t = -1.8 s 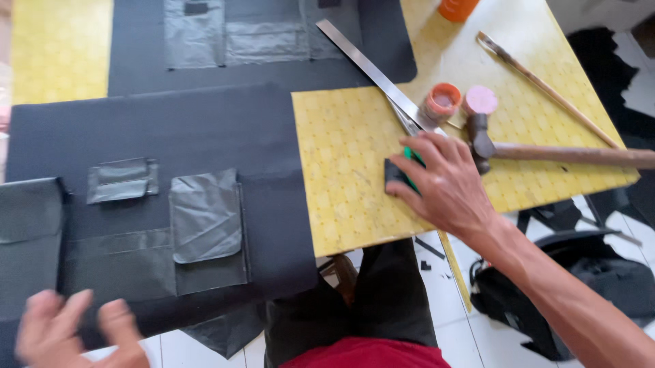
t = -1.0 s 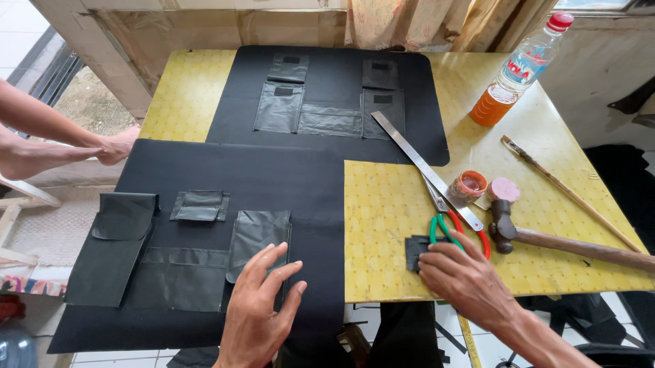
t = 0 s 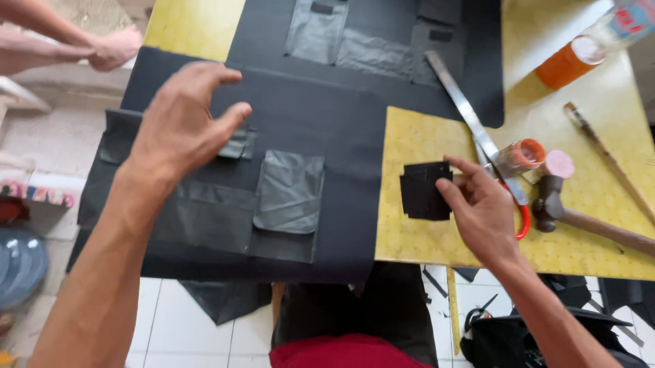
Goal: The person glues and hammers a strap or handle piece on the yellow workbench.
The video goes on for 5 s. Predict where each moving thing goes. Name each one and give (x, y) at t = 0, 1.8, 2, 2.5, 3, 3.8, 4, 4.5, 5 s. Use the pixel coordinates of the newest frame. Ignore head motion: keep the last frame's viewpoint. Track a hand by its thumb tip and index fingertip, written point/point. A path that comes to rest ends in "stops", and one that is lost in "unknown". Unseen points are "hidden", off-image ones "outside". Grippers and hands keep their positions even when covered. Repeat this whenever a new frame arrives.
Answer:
small black folded pocket piece: (426, 190) (414, 198) stops
steel ruler: (475, 125) hidden (480, 158) (256, 307) (247, 295) (247, 292) (248, 292) (376, 209) (382, 90)
left hand: (245, 118)/(235, 83) (92, 291)/(67, 273) (89, 257)/(64, 243) (224, 178)/(228, 175) (245, 183)/(241, 175) (243, 184)/(239, 173) (243, 184)/(240, 174) (263, 130)/(263, 133) (389, 57)/(397, 30)

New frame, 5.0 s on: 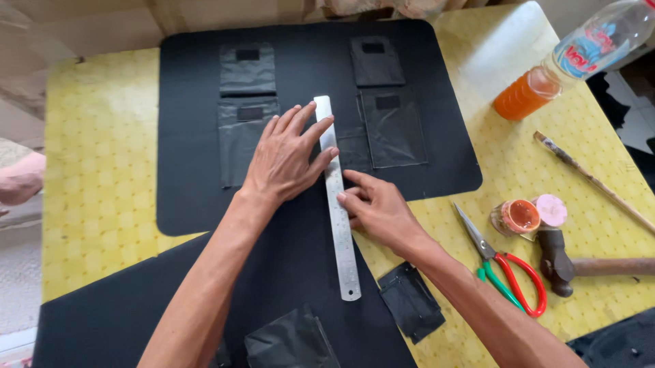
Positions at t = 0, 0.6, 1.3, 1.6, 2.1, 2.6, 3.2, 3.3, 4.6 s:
steel ruler: (337, 196) (336, 183) (335, 191) (336, 194) (343, 197) (340, 178) stops
thin wooden stick: hidden hidden (521, 248) (541, 279) (463, 86) (386, 94) (356, 65) (354, 75) (332, 89)
left hand: (332, 155)/(331, 124) (342, 165)/(338, 131) (326, 154)/(322, 121) (331, 158)/(327, 137) (340, 166)/(334, 148) (339, 158)/(333, 140) stops
right hand: (342, 201)/(344, 180) (602, 263)/(605, 255) (540, 264)/(551, 269) (573, 296)/(577, 302) (498, 114)/(465, 117) (393, 100)/(383, 95) (365, 65)/(361, 64) (362, 72)/(358, 73) (334, 89)/(328, 94)

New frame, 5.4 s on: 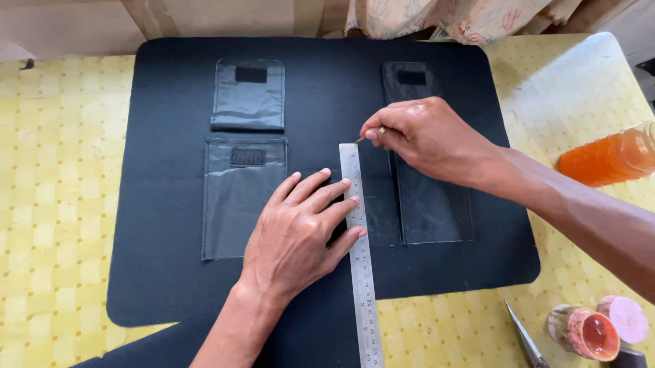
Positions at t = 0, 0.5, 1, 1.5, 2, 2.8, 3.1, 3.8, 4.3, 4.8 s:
steel ruler: (361, 261) (336, 268) (319, 270) (319, 270) (318, 271) (320, 270) (319, 270) (321, 271) (326, 275) (373, 344)
thin wooden stick: (368, 136) (359, 116) (361, 116) (362, 116) (362, 115) (345, 131) (329, 140) (319, 141) (351, 145) outside
left hand: (362, 236)/(357, 210) (337, 236)/(333, 205) (322, 237)/(319, 199) (323, 239)/(321, 202) (323, 244)/(320, 207) (324, 243)/(319, 206) (323, 245)/(319, 205) (324, 243)/(319, 206) (331, 247)/(325, 211) (366, 301)/(361, 277)
right hand: (371, 138)/(361, 140) (383, 128)/(365, 125) (378, 136)/(365, 131) (377, 136)/(365, 130) (377, 135)/(365, 129) (359, 139)/(341, 117) (341, 146)/(329, 140) (335, 143)/(326, 145) (372, 147)/(361, 150) outside

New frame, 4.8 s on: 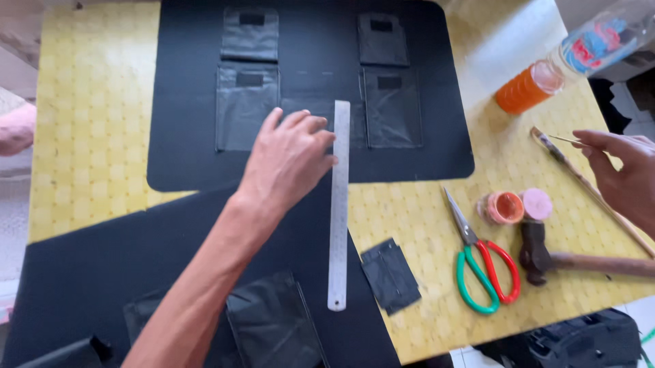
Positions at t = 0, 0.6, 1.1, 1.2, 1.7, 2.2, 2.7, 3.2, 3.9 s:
small black folded pocket piece: (390, 276) (390, 276) (395, 258) (397, 252) (453, 288) (328, 253) (389, 205) (395, 195) (395, 195)
steel ruler: (340, 202) (341, 188) (341, 188) (341, 188) (341, 188) (333, 215) (378, 185) (382, 179) (382, 179)
black fabric panel with closed flap pockets: (200, 302) (200, 302) (200, 302) (200, 302) (200, 302) (198, 320) (179, 347) (180, 358) (195, 337)
thin wooden stick: (568, 140) (521, 172) stops
left hand: (335, 170)/(332, 153) (384, 294)/(362, 252) (397, 284)/(388, 278) (398, 288)/(388, 277) outside outside outside outside outside
right hand: (587, 151)/(577, 140) (576, 212)/(577, 201) (414, 298)/(421, 255) (410, 285)/(409, 261) (461, 318)/(452, 316) (343, 288)/(341, 276) (403, 231)/(411, 234) (395, 255)/(416, 218) (352, 304)/(366, 258)

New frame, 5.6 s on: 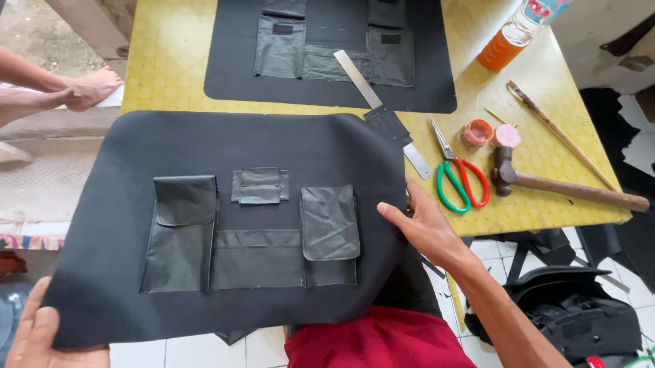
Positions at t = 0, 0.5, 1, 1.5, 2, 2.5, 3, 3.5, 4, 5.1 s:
small black folded pocket piece: (388, 127) (388, 127) (388, 127) (388, 127) (394, 117) (392, 115) (318, 102) (327, 128) (345, 153) (349, 63)
black fabric panel with closed flap pockets: (251, 220) (248, 215) (149, 180) (180, 161) (203, 149) stops
black fabric panel with open velcro pockets: (333, 49) (333, 49) (333, 49) (333, 49) (333, 49) (333, 49) (333, 49) (344, 57) (349, 86) (337, 52)
left hand: (39, 316)/(51, 289) (93, 254)/(93, 248) outside (96, 95)/(89, 81) (108, 67)/(109, 62) (137, 73)/(140, 65) (235, 125)/(235, 101) (288, 140)/(279, 110) (325, 110)/(330, 90) (325, 64)/(332, 49)
right hand: (383, 209)/(381, 180) (383, 217)/(392, 192) (317, 284)/(321, 266) (345, 243)/(346, 243) (387, 132)/(411, 106) (389, 130)/(399, 111) (320, 107)/(323, 94) (334, 132)/(341, 132) (350, 156)/(355, 154) (353, 55)/(344, 46)

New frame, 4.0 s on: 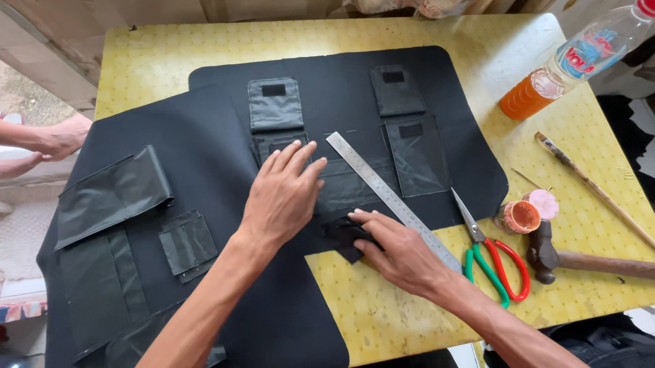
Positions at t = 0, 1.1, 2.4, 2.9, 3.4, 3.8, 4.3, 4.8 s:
small black folded pocket piece: (348, 235) (344, 108) (337, 109) (336, 109) (336, 110) stops
black fabric panel with open velcro pockets: (348, 151) (331, 120) stops
left hand: (321, 188)/(325, 165) (318, 129)/(326, 112) (311, 117)/(317, 110) (317, 120)/(315, 111) (317, 121)/(316, 112) (317, 122)/(316, 112) (317, 121)/(316, 112) (287, 101)/(299, 79)
right hand: (355, 249)/(361, 242) (350, 108)/(339, 95) (347, 114)/(350, 116) (345, 116)/(348, 118) (346, 116)/(347, 118) (348, 129)/(346, 119) (366, 113)/(360, 104) (366, 120)/(362, 111)

